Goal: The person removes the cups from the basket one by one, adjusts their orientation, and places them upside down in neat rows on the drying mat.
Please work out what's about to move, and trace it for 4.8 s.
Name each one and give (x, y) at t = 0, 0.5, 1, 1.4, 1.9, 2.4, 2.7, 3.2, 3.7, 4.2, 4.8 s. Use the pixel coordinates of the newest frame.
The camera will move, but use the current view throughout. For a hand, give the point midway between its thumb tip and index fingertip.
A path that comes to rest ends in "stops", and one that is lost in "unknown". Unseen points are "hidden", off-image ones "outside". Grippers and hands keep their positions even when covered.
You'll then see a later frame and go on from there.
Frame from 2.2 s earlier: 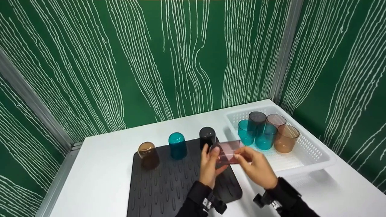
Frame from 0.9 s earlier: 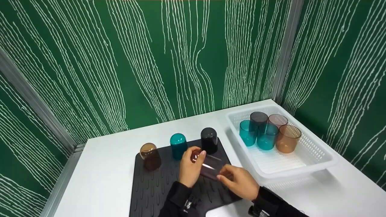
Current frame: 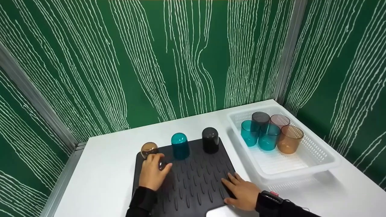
translucent pink cup: (162, 171) (153, 174) stops
translucent teal cup: (269, 137) (269, 137) (269, 137) (269, 137) (269, 137) (269, 137) (269, 137) (269, 137) (269, 137) (267, 142) (268, 145)
left hand: (177, 159) (168, 161) (168, 163) (168, 160) (185, 155) (218, 162) (238, 165) (262, 163) (268, 162) stops
right hand: (231, 189) (231, 189) (231, 190) (230, 189) (231, 187) (233, 171) (238, 156) (253, 133) (267, 127) (272, 137) (272, 140)

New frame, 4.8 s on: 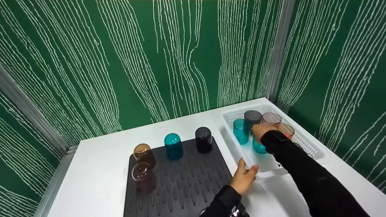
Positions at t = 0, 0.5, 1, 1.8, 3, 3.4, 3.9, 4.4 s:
translucent teal cup: (260, 143) (253, 138) (234, 128) (219, 146) (203, 158) (190, 162) (182, 166) (181, 166)
left hand: (262, 160) (262, 159) (258, 159) (215, 145) (207, 144) (202, 148) (195, 155) (196, 156)
right hand: (265, 137) (259, 132) (247, 128) (235, 149) (223, 171) (222, 181) (225, 187) (225, 188)

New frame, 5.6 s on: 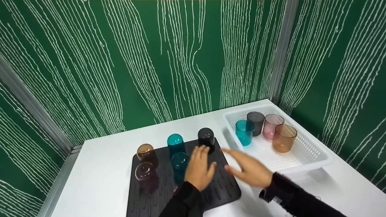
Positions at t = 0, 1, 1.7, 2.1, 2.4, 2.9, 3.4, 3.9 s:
translucent teal cup: (244, 133) (244, 133) (243, 133) (245, 136) (246, 134) (246, 123) (232, 129) (230, 141)
left hand: (220, 153) (259, 161) (263, 159) (265, 160) (265, 159) (264, 160) (255, 162) (250, 165)
right hand: (230, 155) (246, 122) (252, 134) (254, 135) (256, 132) (255, 126) (247, 134) (244, 148)

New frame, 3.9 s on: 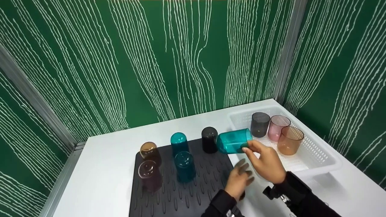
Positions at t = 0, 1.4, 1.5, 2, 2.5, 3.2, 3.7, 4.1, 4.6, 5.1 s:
translucent teal cup: (235, 141) (219, 159) stops
left hand: (255, 165) (222, 140) (223, 140) (230, 145) (234, 148) (235, 146) (230, 138) (241, 140) (259, 157) (267, 160)
right hand: (250, 148) (235, 176) (234, 179) (236, 192) (237, 192) (236, 192) (231, 182) (253, 145) (279, 124) (290, 136)

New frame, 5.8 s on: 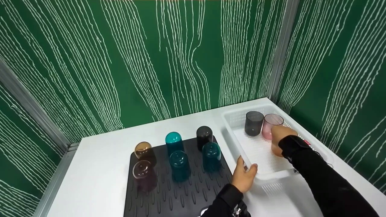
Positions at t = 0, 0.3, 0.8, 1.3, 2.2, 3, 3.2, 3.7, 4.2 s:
translucent amber cup: (280, 144) (273, 143) (252, 132) (237, 150) (206, 168) (171, 184) (161, 193) (147, 198) (145, 200)
left hand: (261, 159) (261, 158) (255, 158) (232, 149) (206, 154) (186, 170) (176, 179) (165, 186) (165, 188)
right hand: (285, 143) (275, 138) (259, 135) (246, 157) (221, 181) (223, 183) (226, 186) (229, 191) (229, 191)

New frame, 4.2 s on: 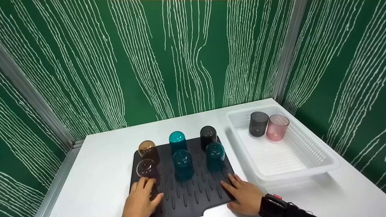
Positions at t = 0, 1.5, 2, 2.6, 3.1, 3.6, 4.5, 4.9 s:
translucent dark gray cup: (258, 124) (258, 124) (258, 124) (258, 124) (258, 122) (256, 126) (257, 132) (251, 122)
left hand: (168, 188) (233, 177) (257, 167) (263, 164) (264, 163) stops
right hand: (232, 192) (236, 166) (250, 137) (258, 120) (260, 122) (262, 130) (262, 131) (259, 120)

